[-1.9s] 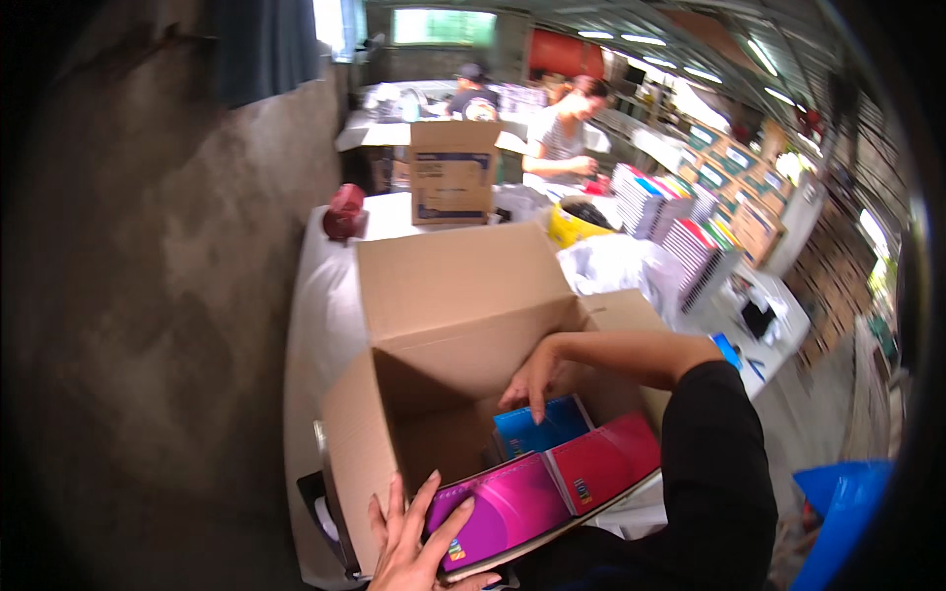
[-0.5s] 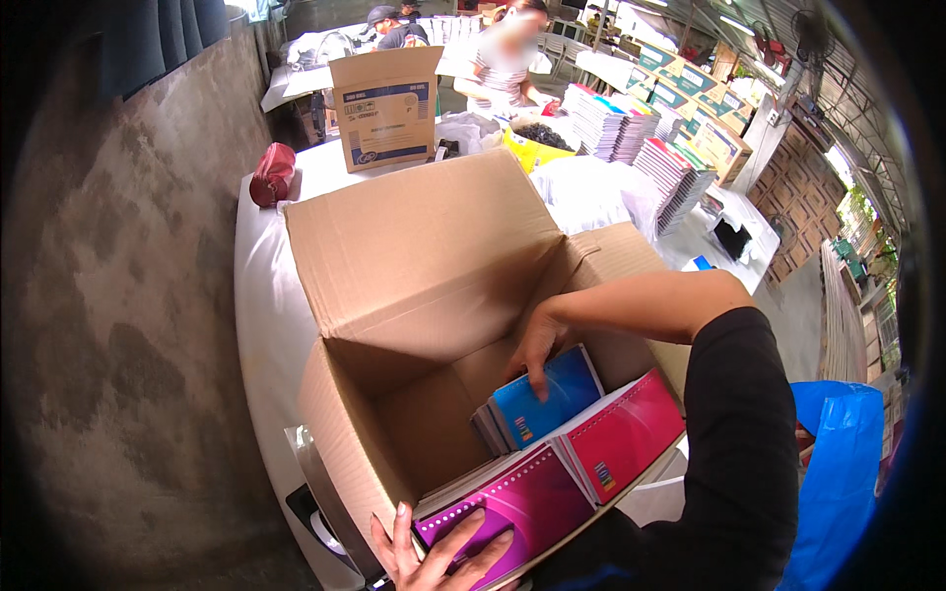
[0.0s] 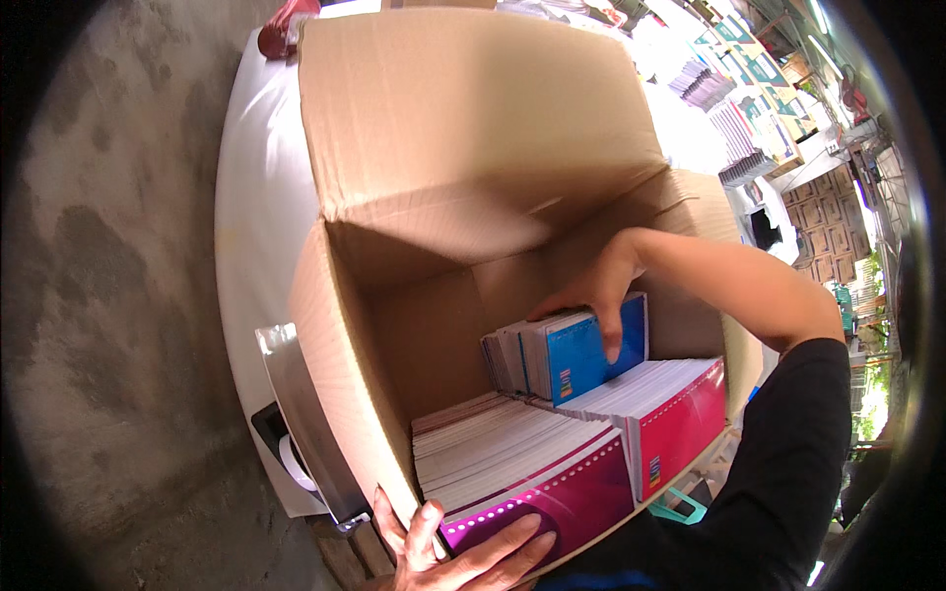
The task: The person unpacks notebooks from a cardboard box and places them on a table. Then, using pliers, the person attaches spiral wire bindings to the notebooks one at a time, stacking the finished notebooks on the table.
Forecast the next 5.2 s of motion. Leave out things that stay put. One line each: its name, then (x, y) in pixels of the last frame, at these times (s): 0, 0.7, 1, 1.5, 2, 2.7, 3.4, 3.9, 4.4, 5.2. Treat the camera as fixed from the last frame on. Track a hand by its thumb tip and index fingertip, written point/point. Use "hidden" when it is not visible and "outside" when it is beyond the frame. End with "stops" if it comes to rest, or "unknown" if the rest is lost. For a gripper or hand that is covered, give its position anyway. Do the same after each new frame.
large open cardboard box: (495, 303) (502, 306) (510, 303) (513, 307) (514, 297) (517, 290) (512, 290) (526, 301) (511, 317) (511, 317)
bundle of unbound blue notebooks: (584, 352) (587, 346) (586, 332) (577, 313) (575, 319) (569, 336) (566, 296) (801, 238) (741, 346) (748, 248)
left hand: (514, 575)/(540, 543) (539, 570)/(552, 536) (528, 566)/(553, 534) (534, 569)/(559, 535) (524, 566)/(549, 534) (524, 560)/(552, 530) (525, 562)/(550, 530) (495, 558)/(478, 504) unknown
right hand: (614, 367)/(535, 328) (607, 361)/(542, 326) (601, 343)/(550, 323) (591, 324)/(546, 314) (573, 332)/(518, 278) (581, 343)/(535, 315) (594, 293)/(532, 280) (817, 269)/(804, 238) (759, 360)/(748, 343) (759, 242)/(736, 239)

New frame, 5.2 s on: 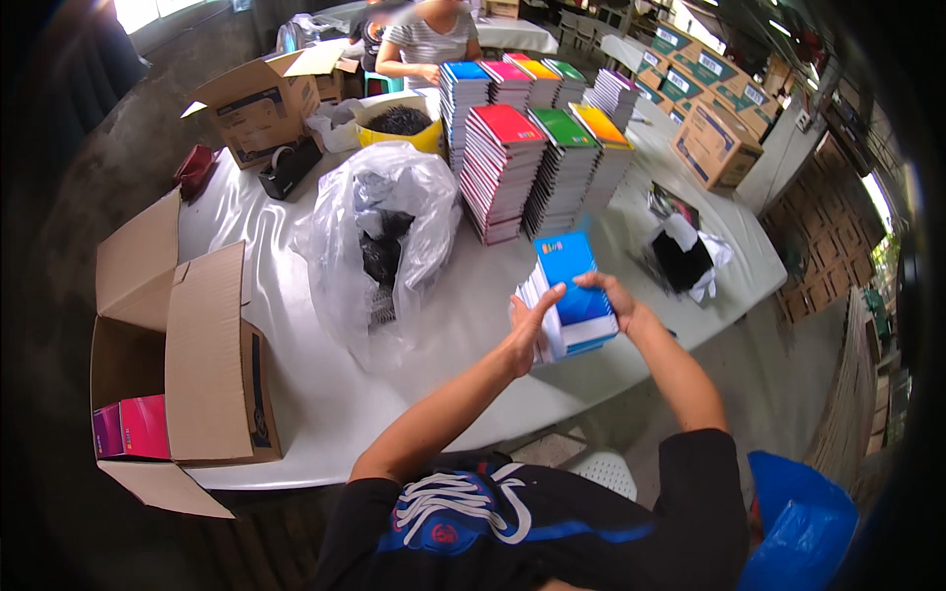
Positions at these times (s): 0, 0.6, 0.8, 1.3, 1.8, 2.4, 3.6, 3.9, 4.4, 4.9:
large open cardboard box: (177, 377) (177, 377) (177, 377) (177, 377) (173, 373) (168, 358) (181, 354) (189, 355) (185, 363) (188, 369)
bundle of unbound blue notebooks: (219, 408) (219, 408) (219, 408) (219, 408) (219, 408) (224, 406) (243, 405) (239, 404) (238, 406) (226, 404)
left hand: (560, 292)/(532, 297) (553, 318)/(501, 298) (416, 540)/(437, 456) (155, 495)/(102, 432) (154, 490)/(137, 448) (143, 499)/(138, 450) (144, 495)/(140, 449) (146, 494)/(142, 449) (134, 483)/(135, 449) (135, 478)/(134, 448)
right hand: (578, 279)/(553, 285) (616, 250)/(590, 255) (713, 225)/(706, 204) (299, 345)/(268, 268) (196, 358)/(204, 320) (228, 405)/(256, 385) (245, 409)/(268, 399) (237, 411)/(257, 395) (243, 414)/(251, 400) (230, 415)/(244, 398)

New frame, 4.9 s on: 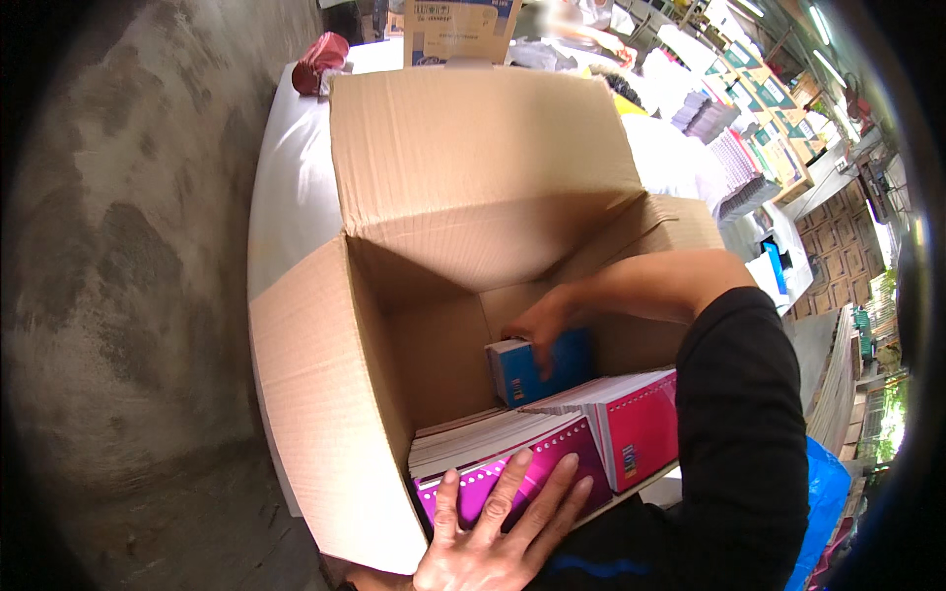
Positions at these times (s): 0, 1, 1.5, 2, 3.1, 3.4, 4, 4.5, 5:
large open cardboard box: (473, 325) (505, 322) (446, 314) stops
bundle of unbound blue notebooks: (769, 269) (769, 269) (769, 269) (769, 269) (769, 269) (753, 285) (756, 257) (753, 248) (751, 243)
bundle of unbound blue notebooks: (541, 365) (757, 377) (742, 412) (819, 306) (790, 275) (788, 275) (781, 243) (778, 233) (780, 227)
left hand: (536, 536)/(581, 482) (565, 558)/(535, 569) (773, 437)/(785, 416) (756, 251)/(739, 233) (731, 276)/(693, 271) (735, 297)/(693, 295) (744, 272)/(701, 276) (743, 266)/(701, 272) (745, 262)/(703, 271)
right hand: (546, 379)/(512, 355) (774, 397)/(766, 374) (753, 416)/(740, 402) (829, 306)/(815, 294) (797, 263)/(776, 263) (794, 269)/(774, 270) (782, 240)/(765, 237) (780, 231)/(764, 230) (780, 230)/(770, 217)

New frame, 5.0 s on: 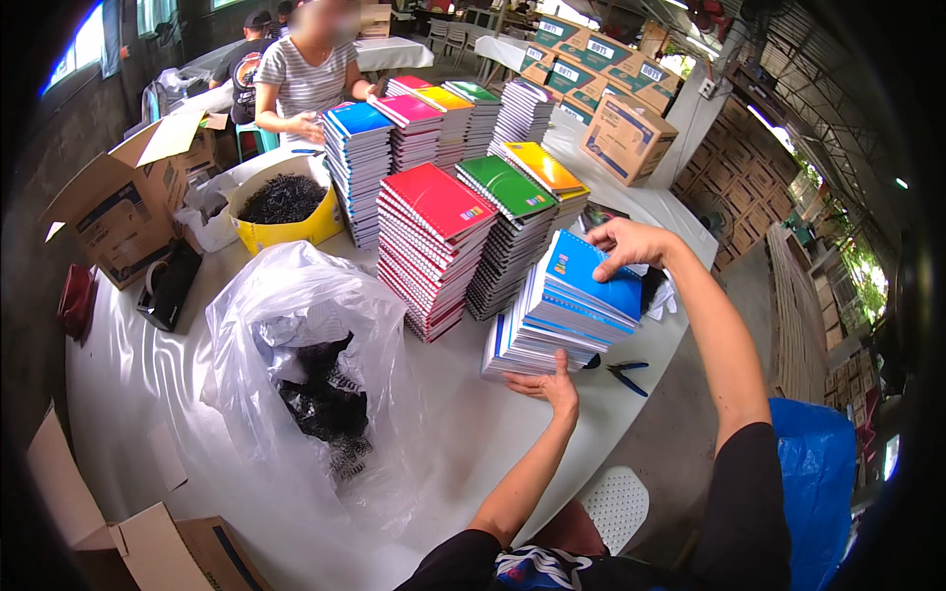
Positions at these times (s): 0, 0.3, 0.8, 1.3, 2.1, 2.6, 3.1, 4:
black spiral wire coil: hidden hidden hidden hidden (572, 291) (642, 295) (715, 337) (675, 312)
left hand: (561, 346)/(503, 376) (555, 345)/(499, 375) (528, 371)/(488, 382) (579, 465)/(560, 435) (583, 451)/(576, 425) (576, 447)/(562, 429) (533, 420)/(518, 406) (578, 419)/(566, 413)
right hand: (597, 284)/(578, 259) (591, 280)/(582, 255) (582, 281)/(567, 248) (602, 325)/(602, 309) (579, 302)/(577, 295) (644, 313)/(641, 307) (716, 348)/(711, 350) (671, 323)/(659, 317)

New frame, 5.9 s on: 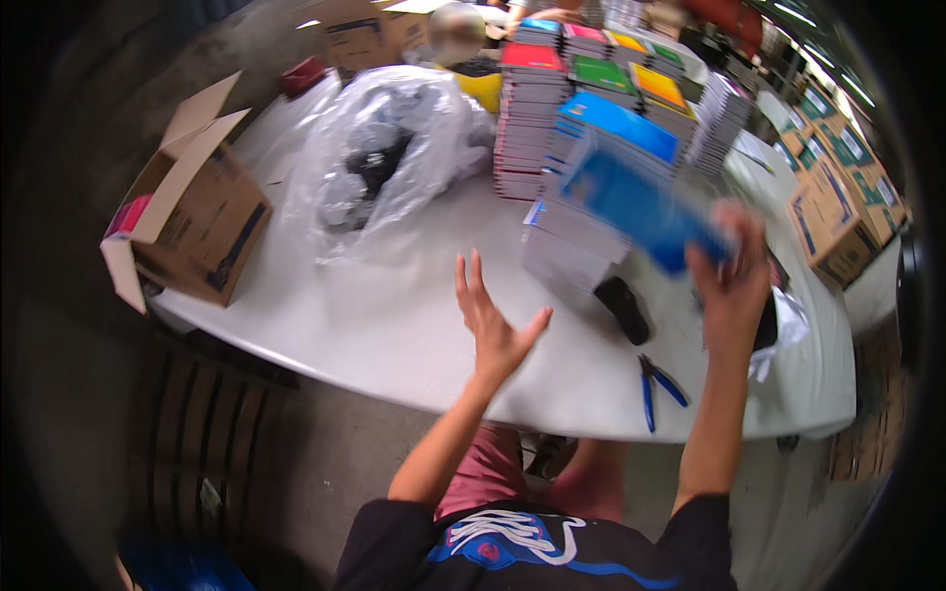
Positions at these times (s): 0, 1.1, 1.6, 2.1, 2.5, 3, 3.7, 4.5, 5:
blue notebook: (643, 204) (538, 353) (539, 360) (542, 359) (548, 366) (550, 367) stops
black spiral wire coil: hidden (625, 369) (619, 361) (615, 365) (607, 380) (612, 380) (619, 403) (590, 388) (578, 387)
black rubber pad: (622, 309) (622, 309) (622, 309) (622, 309) (622, 309) (618, 300) (595, 381) (604, 358) (545, 360)
left hand: (554, 317)/(475, 260) (576, 367)/(550, 349) (580, 368)/(549, 351) (586, 368)/(552, 350) (584, 375)/(555, 346) (582, 377)/(554, 352) (582, 389)/(552, 364) (570, 377)/(521, 322) (570, 380)/(522, 324)
right hand: (676, 244)/(699, 218) (605, 374)/(608, 357) (597, 362)/(602, 345) (597, 368)/(594, 350) (598, 372)/(595, 348) (619, 328)/(625, 306) (622, 382)/(606, 372) (596, 362)/(577, 349) (576, 355)/(556, 340)

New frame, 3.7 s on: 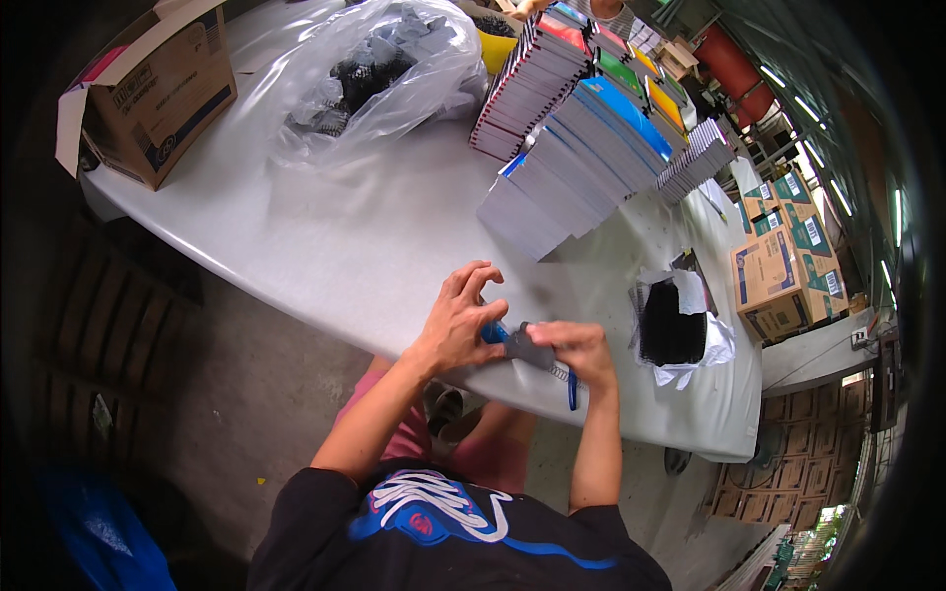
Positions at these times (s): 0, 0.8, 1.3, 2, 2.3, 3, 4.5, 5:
blue notebook: (494, 331) (493, 324) (495, 327) (497, 301) (496, 297) (453, 281) (342, 257) (342, 257)
blue notebook: hidden hidden hidden hidden hidden hidden (598, 115) (621, 110)
black spiral wire coil: (559, 372) (531, 351) (518, 348) (522, 297) (519, 294) (463, 255) (320, 242) (320, 242)
black rubber pad: (532, 347) (547, 326) (489, 313) (586, 294) stops
blue-handled pliers: (572, 387) (572, 387) (572, 387) (572, 363) (524, 358) (533, 340) (580, 361) (580, 361)
left hand: (516, 353)/(492, 320) (505, 338)/(470, 270) (503, 342)/(469, 273) (496, 304)/(460, 243) (492, 305)/(450, 244) (422, 268)/(381, 232) (464, 268)/(478, 189) (620, 181)/(618, 137)
right hand: (555, 357)/(544, 341) (535, 329)/(520, 311) (518, 317)/(502, 296) (558, 382)/(585, 358) (509, 382)/(525, 338) (520, 359)/(531, 326) (623, 130)/(632, 127) (643, 127)/(662, 122)

